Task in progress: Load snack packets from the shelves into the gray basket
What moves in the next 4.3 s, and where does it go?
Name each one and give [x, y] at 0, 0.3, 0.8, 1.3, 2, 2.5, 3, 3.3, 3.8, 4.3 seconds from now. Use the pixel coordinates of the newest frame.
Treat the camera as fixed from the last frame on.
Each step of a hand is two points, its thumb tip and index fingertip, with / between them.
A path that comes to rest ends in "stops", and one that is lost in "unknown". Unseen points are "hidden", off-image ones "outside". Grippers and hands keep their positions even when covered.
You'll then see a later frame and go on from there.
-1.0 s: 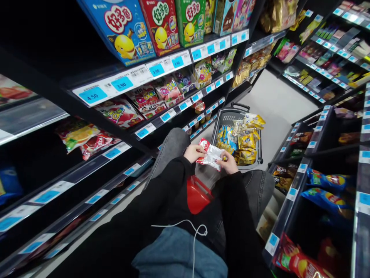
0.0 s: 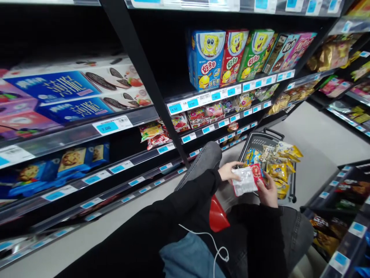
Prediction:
red and white candy packet: [248, 178] [251, 172] [252, 170] [254, 171] [253, 170] [252, 171] [252, 171] [254, 172] [263, 175] [262, 176]
left hand: [242, 183]/[243, 166] [245, 177]/[245, 161] [242, 168]/[242, 166] [241, 166]/[240, 167] [241, 163]/[239, 166] [241, 166]/[238, 167] [240, 167]/[235, 164] [243, 168]/[238, 158] [245, 171]/[245, 170] [244, 169]/[241, 170]
right hand: [257, 181]/[262, 172] [258, 178]/[260, 175] [254, 177]/[255, 174] [251, 177]/[252, 173] [252, 182]/[254, 173] [256, 174]/[256, 177] [255, 174]/[260, 177] [254, 176]/[258, 171] [258, 177]/[258, 176] [262, 179]/[258, 176]

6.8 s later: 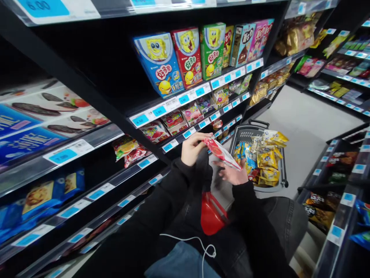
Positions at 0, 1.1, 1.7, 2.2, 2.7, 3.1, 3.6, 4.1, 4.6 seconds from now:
red and white candy packet: [222, 153] [226, 161] [227, 160] [227, 158] [228, 162] [232, 158] [235, 157] [226, 172] [225, 174]
left hand: [207, 140]/[209, 139] [222, 165]/[221, 160] [221, 160]/[218, 160] [222, 159]/[216, 159] [221, 165]/[226, 157] [225, 166]/[229, 160] [228, 164]/[231, 162] [230, 160]/[232, 157] [228, 159]/[224, 161]
right hand: [241, 158]/[222, 157] [232, 165]/[233, 162] [230, 165]/[236, 163] [233, 158]/[239, 160] [230, 161]/[230, 161] [238, 160]/[237, 157] [243, 157]/[240, 160] [235, 160]/[235, 163] [231, 159]/[230, 164]

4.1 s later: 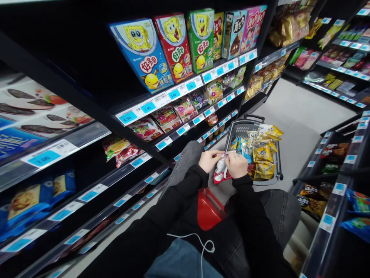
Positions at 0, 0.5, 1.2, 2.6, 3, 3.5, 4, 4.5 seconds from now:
red and white candy packet: [220, 168] [218, 170] [216, 167] [220, 156] stops
left hand: [224, 155]/[225, 153] [222, 155]/[218, 157] [217, 152]/[215, 151] [211, 153]/[212, 150] [213, 158]/[212, 151] [213, 160]/[211, 156] [211, 157]/[211, 155] [215, 158]/[212, 158]
right hand: [229, 155]/[229, 159] [224, 154]/[224, 160] [219, 155]/[225, 150] [230, 154]/[230, 149] [227, 158]/[226, 153] [225, 160]/[223, 157] [228, 159]/[224, 157] [222, 157]/[227, 159]

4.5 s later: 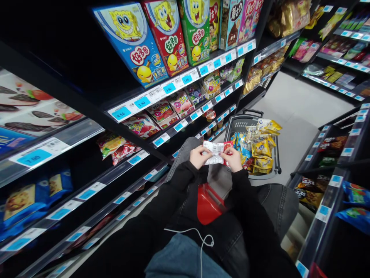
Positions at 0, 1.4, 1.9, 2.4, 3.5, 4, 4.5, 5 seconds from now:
red and white candy packet: [249, 164] [249, 164] [249, 164] hidden [218, 151] [218, 150] [221, 150] [234, 154]
red and white candy packet: [217, 153] [237, 151] [238, 142] [238, 142] [238, 142] [238, 142] hidden hidden
left hand: [213, 154]/[210, 154] [215, 154]/[216, 149] [215, 164]/[218, 161] [215, 166]/[218, 163] [216, 156]/[214, 150] [214, 153]/[214, 149] [212, 149]/[205, 143] [215, 152]/[213, 147]
right hand: [221, 153]/[226, 154] [236, 153]/[236, 151] [249, 148]/[249, 148] unknown

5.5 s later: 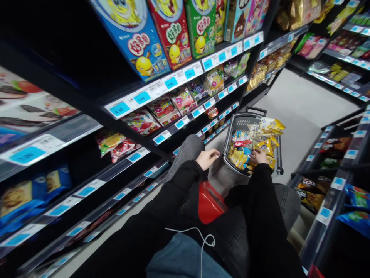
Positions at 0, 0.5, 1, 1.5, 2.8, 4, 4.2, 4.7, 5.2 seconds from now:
red and white candy packet: [165, 110] [167, 111] [170, 109] [218, 144] [217, 153] [213, 148] [216, 147] [225, 149] [224, 150]
left hand: [216, 149]/[215, 145] [171, 108]/[168, 102] [175, 114]/[178, 115] [206, 138]/[211, 141] [212, 155]/[215, 152] [213, 144]/[211, 139] [213, 144]/[209, 138] [214, 153]/[214, 135] [216, 148]/[217, 146]

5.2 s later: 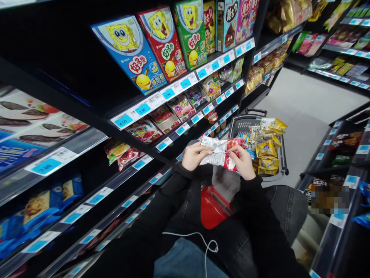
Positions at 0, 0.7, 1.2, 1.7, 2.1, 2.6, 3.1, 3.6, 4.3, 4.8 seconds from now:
red and white candy packet: [220, 152] [219, 159] [225, 158] [221, 156] [223, 157] [222, 158] [221, 161] [221, 155] [225, 153] [231, 167]
left hand: [212, 151]/[214, 149] [209, 154]/[206, 137] [218, 158]/[219, 152] [215, 154]/[214, 150] [213, 151]/[217, 150] [216, 160]/[218, 153] [219, 163]/[219, 153] [216, 156]/[217, 151] [210, 153]/[217, 150] [226, 177]/[227, 171]
right hand: [229, 151]/[229, 154] [231, 155]/[237, 150] [237, 160]/[235, 143] [234, 153]/[231, 152] [232, 152]/[230, 151] [230, 158]/[230, 150] [223, 161]/[226, 154] [226, 156]/[228, 150] [234, 152]/[232, 149] [248, 151]/[243, 144]

